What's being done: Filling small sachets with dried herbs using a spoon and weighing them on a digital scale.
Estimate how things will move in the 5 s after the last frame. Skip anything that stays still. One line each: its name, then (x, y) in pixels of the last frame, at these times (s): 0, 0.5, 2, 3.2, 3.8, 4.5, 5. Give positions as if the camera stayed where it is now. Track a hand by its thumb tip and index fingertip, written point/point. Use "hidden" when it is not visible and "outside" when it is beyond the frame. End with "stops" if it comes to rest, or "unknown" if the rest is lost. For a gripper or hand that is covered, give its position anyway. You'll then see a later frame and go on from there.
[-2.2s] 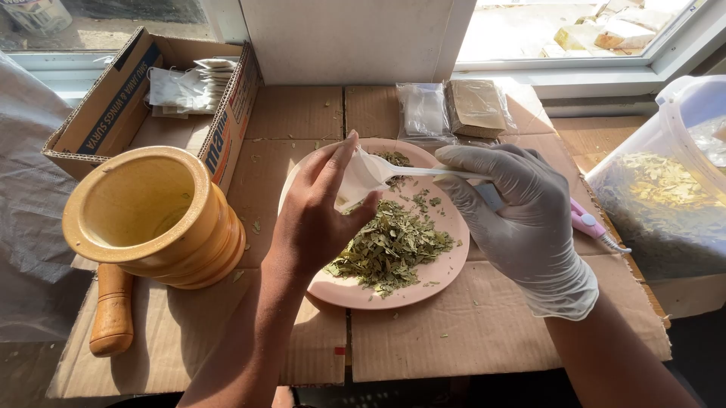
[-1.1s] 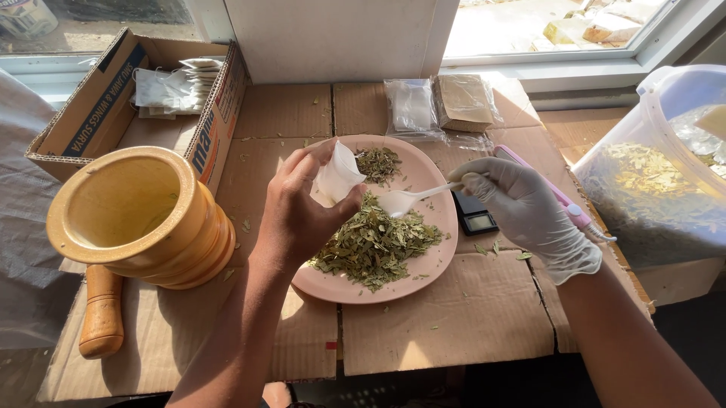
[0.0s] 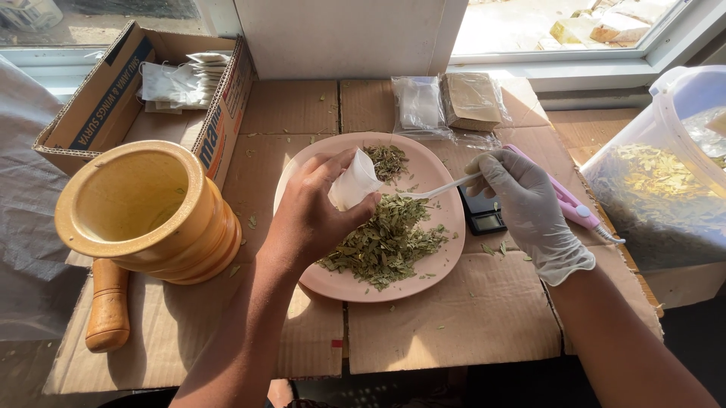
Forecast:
white plastic spoon: (438, 190) (440, 181) (444, 188) (454, 176) (447, 177) (423, 199) (435, 193)
small white sachet: (355, 181) (354, 181) (353, 184) (361, 191) (368, 198) (383, 200) (384, 197)
left hand: (374, 199)/(355, 151) (371, 199)/(353, 151) (371, 201)/(355, 152) (373, 211)/(369, 162) (378, 219)/(382, 168) (398, 222)/(392, 167) (395, 218)/(392, 165)
right hand: (483, 160)/(469, 171) (492, 147)/(479, 157) (486, 157)/(472, 165) (518, 144)/(500, 154) (511, 149)/(494, 155) (450, 201)/(443, 192) (485, 195)/(473, 184)

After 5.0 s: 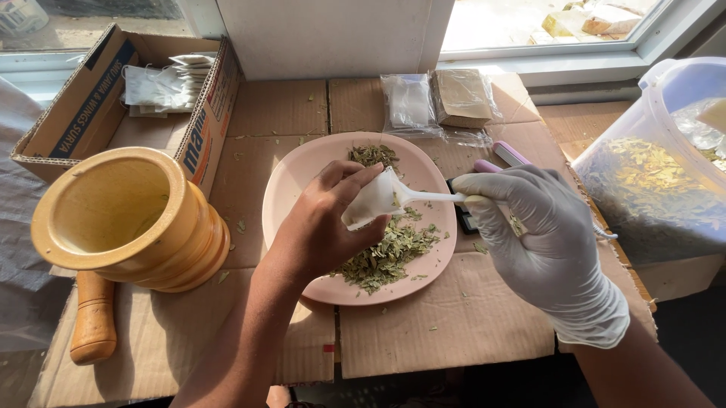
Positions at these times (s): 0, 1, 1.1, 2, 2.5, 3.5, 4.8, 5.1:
white plastic spoon: (422, 196) (409, 185) (411, 182) (436, 169) (432, 166) (448, 178) (421, 193) (420, 184)
small white sachet: (373, 199) (367, 176) (366, 173) (354, 182) (354, 185) (353, 180) (338, 177) (334, 174)
left hand: (385, 221)/(381, 167) (371, 199)/(361, 147) (376, 202)/(357, 143) (377, 201)/(347, 145) (380, 204)/(354, 154) (382, 203)/(346, 183) (366, 192)/(343, 160) (363, 187)/(343, 160)
right hand: (473, 197)/(461, 187) (466, 197)/(452, 187) (466, 196)/(453, 182) (499, 185)/(491, 172) (494, 191)/(489, 176) (513, 168)/(500, 169) (469, 169)/(453, 177) (470, 178)/(458, 171)

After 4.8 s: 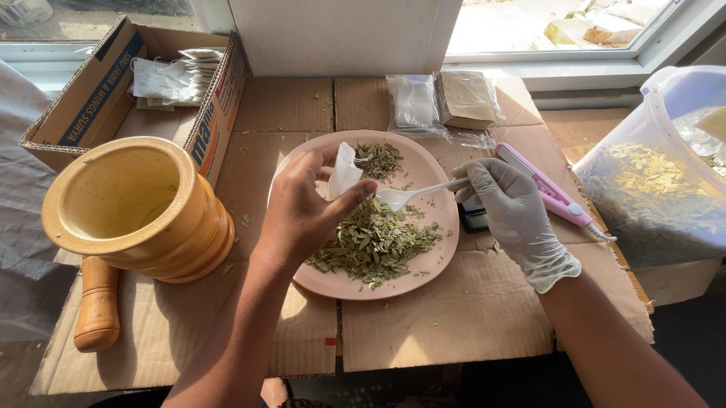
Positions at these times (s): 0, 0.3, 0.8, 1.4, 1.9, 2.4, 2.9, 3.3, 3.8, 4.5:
white plastic spoon: (424, 190) (424, 180) (357, 227) (367, 232) (378, 177) (398, 181) (415, 183) (425, 186) (438, 192) (456, 187)
small white sachet: (344, 171) (339, 168) (312, 150) (312, 151) (317, 156) (321, 159) (338, 171) (340, 174) (348, 185) (350, 185)
left hand: (371, 187)/(348, 155) (368, 181)/(348, 155) (350, 163)/(304, 124) (351, 163)/(306, 126) (355, 167)/(313, 129) (356, 168)/(316, 132) (369, 191)/(334, 147) (369, 195)/(337, 151) (376, 206)/(348, 159) (379, 213)/(351, 159)
right hand: (472, 168)/(456, 175) (474, 176)/(462, 169) (385, 229)/(382, 223) (403, 229)/(398, 222) (418, 197)/(405, 182) (443, 182)/(430, 176) (454, 175)/(445, 171) (469, 163)/(464, 157) (477, 158)/(488, 131) (486, 158)/(487, 154)

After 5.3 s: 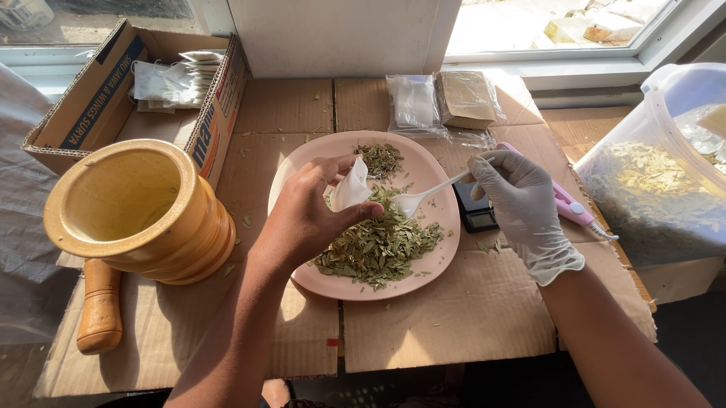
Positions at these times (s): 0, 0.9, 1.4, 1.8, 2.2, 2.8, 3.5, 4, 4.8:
white plastic spoon: (433, 189) (431, 190) (446, 176) (449, 169) (448, 169) (447, 173) (429, 187) (424, 183) (433, 183)
small white sachet: (351, 186) (352, 185) (349, 180) (357, 190) (363, 196) (366, 197) (373, 196) (378, 182) (377, 193)
left hand: (379, 213)/(352, 160) (378, 207)/(354, 161) (375, 200)/(351, 157) (370, 212)/(362, 164) (379, 219)/(373, 167) (375, 220)/(375, 163) (391, 222)/(384, 157) (403, 222)/(383, 148) (395, 219)/(385, 163)
right hand: (472, 159)/(471, 169) (466, 161)/(466, 164) (490, 145)/(490, 150) (502, 140)/(500, 148) (498, 143)/(497, 148) (497, 155)/(500, 154) (471, 179)/(471, 174) (454, 191)/(460, 180) (473, 180)/(478, 169)

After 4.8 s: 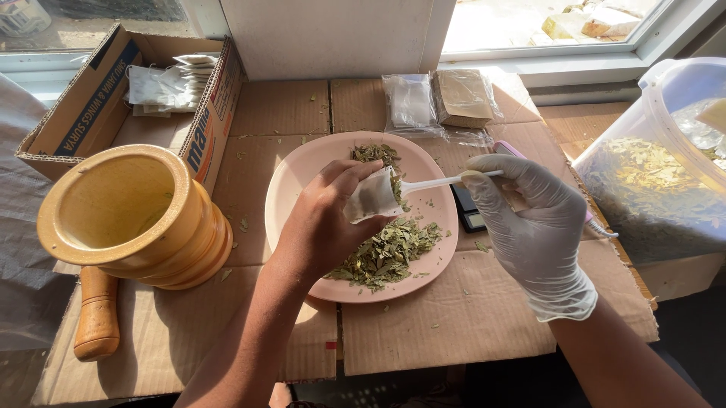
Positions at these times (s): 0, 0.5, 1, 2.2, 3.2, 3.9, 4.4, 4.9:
white plastic spoon: (429, 184) (414, 193) (419, 189) (420, 187) (440, 176) (429, 185) (428, 187) (434, 185)
left hand: (392, 221)/(381, 164) (390, 215)/(380, 166) (382, 210)/(375, 161) (378, 206)/(366, 154) (388, 218)/(367, 141) (392, 221)/(371, 145) stops
right hand: (469, 180)/(474, 169) (442, 199)/(449, 184) (449, 192)/(461, 181) (467, 193)/(479, 186) (482, 176)/(492, 166) (471, 186)/(481, 175) (467, 184)/(478, 175) (475, 181)/(483, 173)

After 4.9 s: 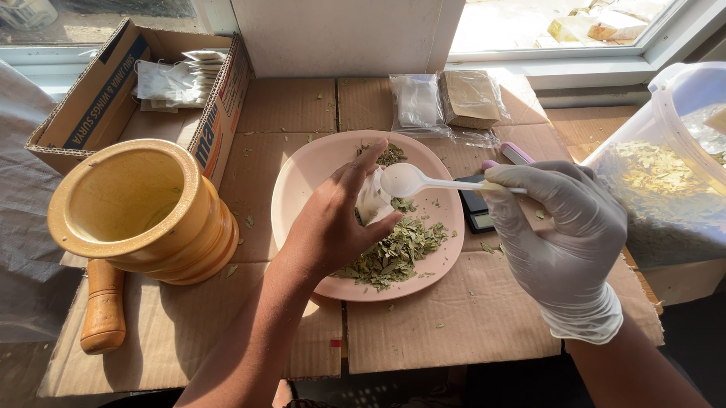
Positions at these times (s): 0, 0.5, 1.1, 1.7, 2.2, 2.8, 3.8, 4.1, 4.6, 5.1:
white plastic spoon: (445, 184) (448, 181) (434, 190) (471, 177) (441, 187) (447, 176) (424, 190) (425, 192) (419, 191) (417, 195)
small white sachet: (373, 197) (376, 199) (376, 197) (380, 194) (377, 198) (371, 203) (353, 210) (356, 217) (355, 215) (373, 211)
left hand: (399, 220)/(381, 144) (398, 221)/(380, 145) (398, 221)/(380, 143) (399, 221)/(381, 145) (388, 223)/(387, 146) (402, 222)/(386, 147) (364, 199)/(361, 149) (347, 199)/(355, 156) (350, 193)/(350, 147) (363, 184)/(348, 131)
right hand: (486, 180)/(495, 172) (495, 175)/(497, 168) (472, 187)/(480, 181) (514, 168)/(531, 169) (495, 177)/(494, 165) (522, 143)/(507, 145) (474, 178)/(469, 173) (472, 178)/(465, 168) (469, 178)/(459, 175) (462, 186)/(452, 176)

